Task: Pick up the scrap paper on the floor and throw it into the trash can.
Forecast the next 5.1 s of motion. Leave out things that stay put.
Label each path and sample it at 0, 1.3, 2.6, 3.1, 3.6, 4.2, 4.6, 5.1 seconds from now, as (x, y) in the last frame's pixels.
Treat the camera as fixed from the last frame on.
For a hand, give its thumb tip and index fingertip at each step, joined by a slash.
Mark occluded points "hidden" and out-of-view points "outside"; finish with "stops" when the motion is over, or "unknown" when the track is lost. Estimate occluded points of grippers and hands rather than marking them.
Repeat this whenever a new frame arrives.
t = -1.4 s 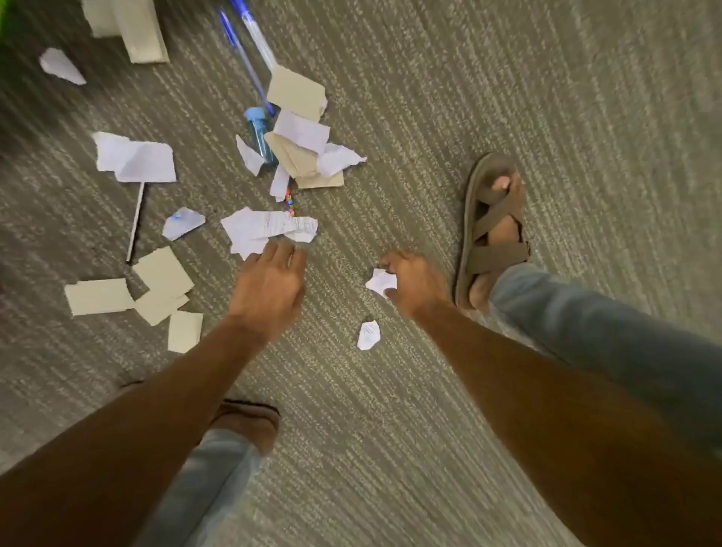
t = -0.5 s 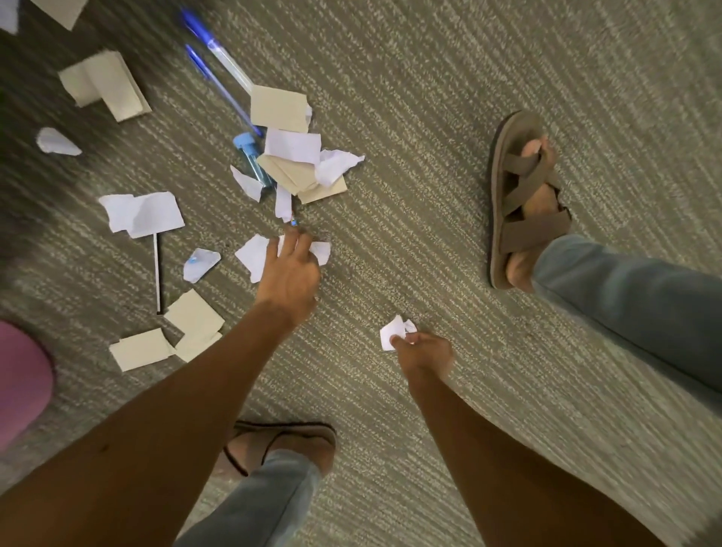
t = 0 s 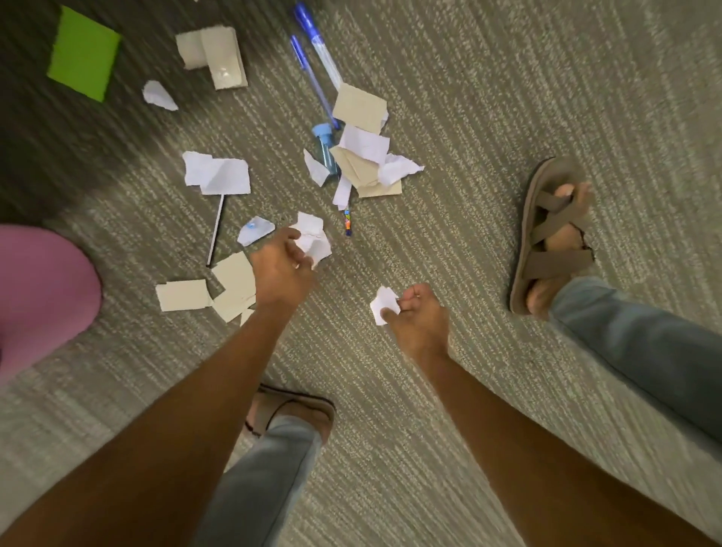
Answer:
bunch of white paper scraps: (385, 305) (297, 245) (253, 235) (258, 247) (232, 309) (223, 295) outside outside
bunch of beige and white paper scraps: (310, 239) (260, 331) hidden (211, 309) (188, 302) (154, 337) outside outside
left hand: (304, 258)/(301, 243) (259, 343)/(256, 343) unknown
right hand: (383, 315)/(399, 304) (300, 251)/(301, 235) (261, 242)/(246, 222) (256, 252)/(255, 230) (243, 307)/(233, 303) (218, 305)/(223, 277) outside outside

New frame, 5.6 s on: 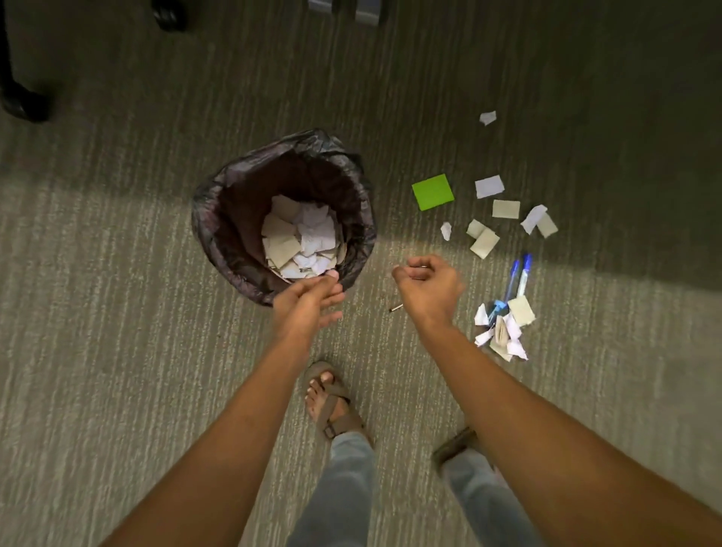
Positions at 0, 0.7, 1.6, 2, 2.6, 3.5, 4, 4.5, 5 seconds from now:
bunch of white and beige paper scraps: (517, 348) (517, 348) (517, 348) (515, 349) (537, 355) (524, 340) (517, 317) (538, 327) (542, 349)
bunch of beige cards and white scraps: (482, 316) (482, 316) (482, 316) (484, 320) (485, 335) (497, 341) (508, 338) (520, 342) (507, 366)
left hand: (334, 276)/(333, 280) (486, 346)/(484, 346) (492, 326)/(493, 327) (486, 326)/(487, 306) (482, 334)/(481, 320) (490, 340)/(494, 333) (503, 332)/(500, 329) (516, 335)/(513, 332) (497, 368)/(503, 366)
right hand: (397, 268)/(406, 266) (592, 344)/(606, 345) (553, 355)/(562, 344) (514, 353)/(525, 337) (535, 358)/(538, 349) (523, 345)/(530, 345) (522, 323)/(525, 318) (539, 336)/(554, 336) (542, 355)/(560, 356)

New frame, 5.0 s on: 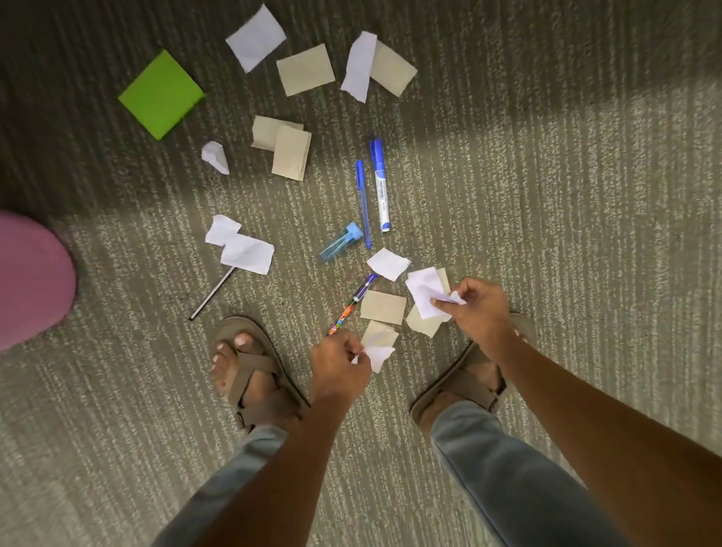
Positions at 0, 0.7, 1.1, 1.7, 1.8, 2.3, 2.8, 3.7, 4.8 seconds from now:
bunch of white and beige paper scraps: (430, 298) (398, 274) (431, 267) (309, 241) (140, 205) outside hidden hidden hidden
bunch of beige cards and white scraps: (377, 346) (401, 318) (399, 320) (27, 381) outside outside hidden hidden hidden
left hand: (361, 355)/(361, 356) (377, 338)/(382, 322) (376, 325)/(380, 314) (91, 397)/(36, 415) outside outside outside (118, 407)/(104, 414) (217, 239)/(225, 227)
right hand: (436, 306)/(456, 305) (427, 288)/(411, 285) (438, 282)/(439, 276) (328, 277)/(355, 258) (187, 258)/(183, 228) outside outside (391, 241)/(391, 214) (259, 259)/(252, 240)

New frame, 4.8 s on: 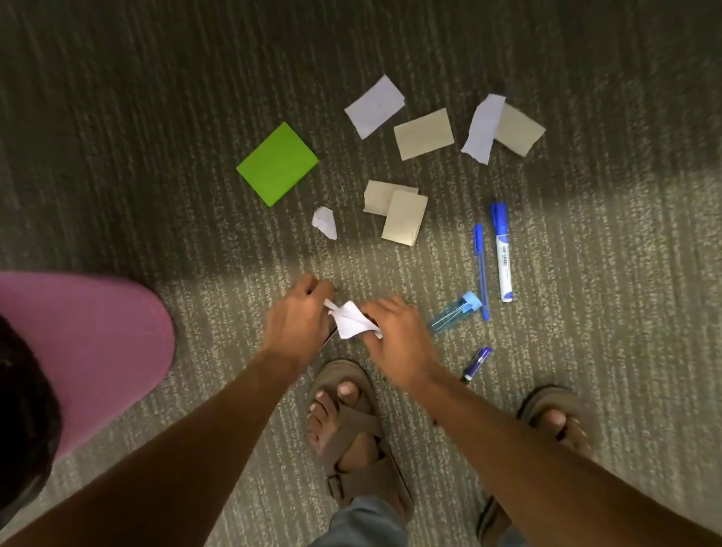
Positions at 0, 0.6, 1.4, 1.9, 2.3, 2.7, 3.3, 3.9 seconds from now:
white paper scrap with beige cards: (354, 320) (401, 215) (400, 238) (355, 247) outside outside hidden hidden
small white paper scraps: (331, 306) (351, 241) (319, 269) (293, 276) outside outside hidden hidden
left hand: (320, 307)/(327, 293) (331, 239)/(341, 240) (321, 268)/(312, 256) (298, 279)/(274, 265) outside outside outside (457, 271)/(449, 258)
right hand: (365, 330)/(358, 308) (399, 222)/(407, 223) (410, 243)/(410, 221) (347, 255)/(373, 222) outside outside (296, 275)/(286, 244) outside

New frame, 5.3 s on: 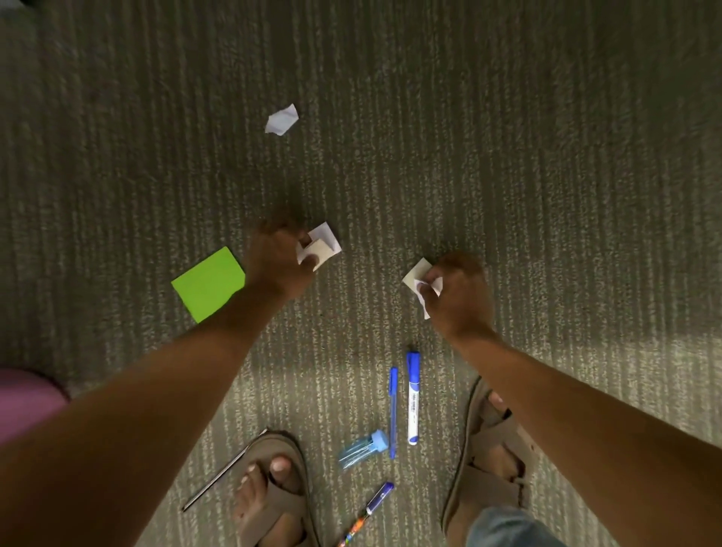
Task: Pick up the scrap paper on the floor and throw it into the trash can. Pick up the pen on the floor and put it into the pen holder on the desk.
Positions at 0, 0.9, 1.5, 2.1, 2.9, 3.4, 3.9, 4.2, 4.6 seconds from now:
beige card and white paper pieces: (319, 247) (303, 139) (310, 234) outside outside hidden hidden hidden hidden
white paper strip and beige card: (424, 284) (388, 262) (403, 268) (231, 377) outside hidden hidden hidden hidden
left hand: (312, 256)/(303, 248) (296, 131)/(276, 111) (316, 240)/(298, 230) outside outside outside outside outside (237, 492)/(231, 491)
right hand: (422, 287)/(427, 284) (383, 256)/(397, 245) (402, 263)/(408, 252) (197, 371)/(229, 318) outside outside outside outside (355, 521)/(378, 528)

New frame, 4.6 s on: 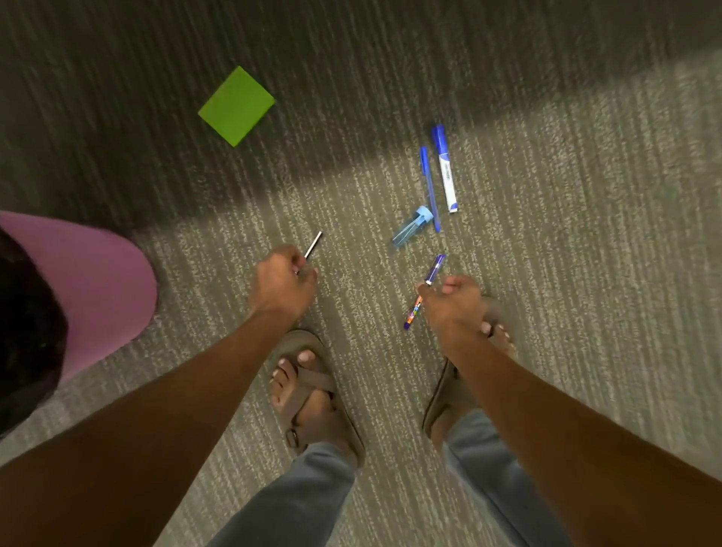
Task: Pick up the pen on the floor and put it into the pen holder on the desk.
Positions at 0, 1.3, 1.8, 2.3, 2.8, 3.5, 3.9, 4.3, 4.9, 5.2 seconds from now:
thin grey pencil: (308, 250) (309, 248) (324, 240) hidden hidden hidden hidden hidden hidden hidden
multicoloured pen: (424, 291) (435, 177) (519, 139) hidden hidden hidden hidden hidden hidden hidden
blue ballpoint pen: (431, 189) (431, 182) (507, 128) hidden hidden hidden hidden hidden hidden hidden
left hand: (313, 269)/(307, 266) (301, 261)/(295, 227) (318, 194)/(314, 14) unknown
right hand: (420, 281)/(441, 283) (434, 166)/(433, 158) (531, 102)/(519, 94) unknown

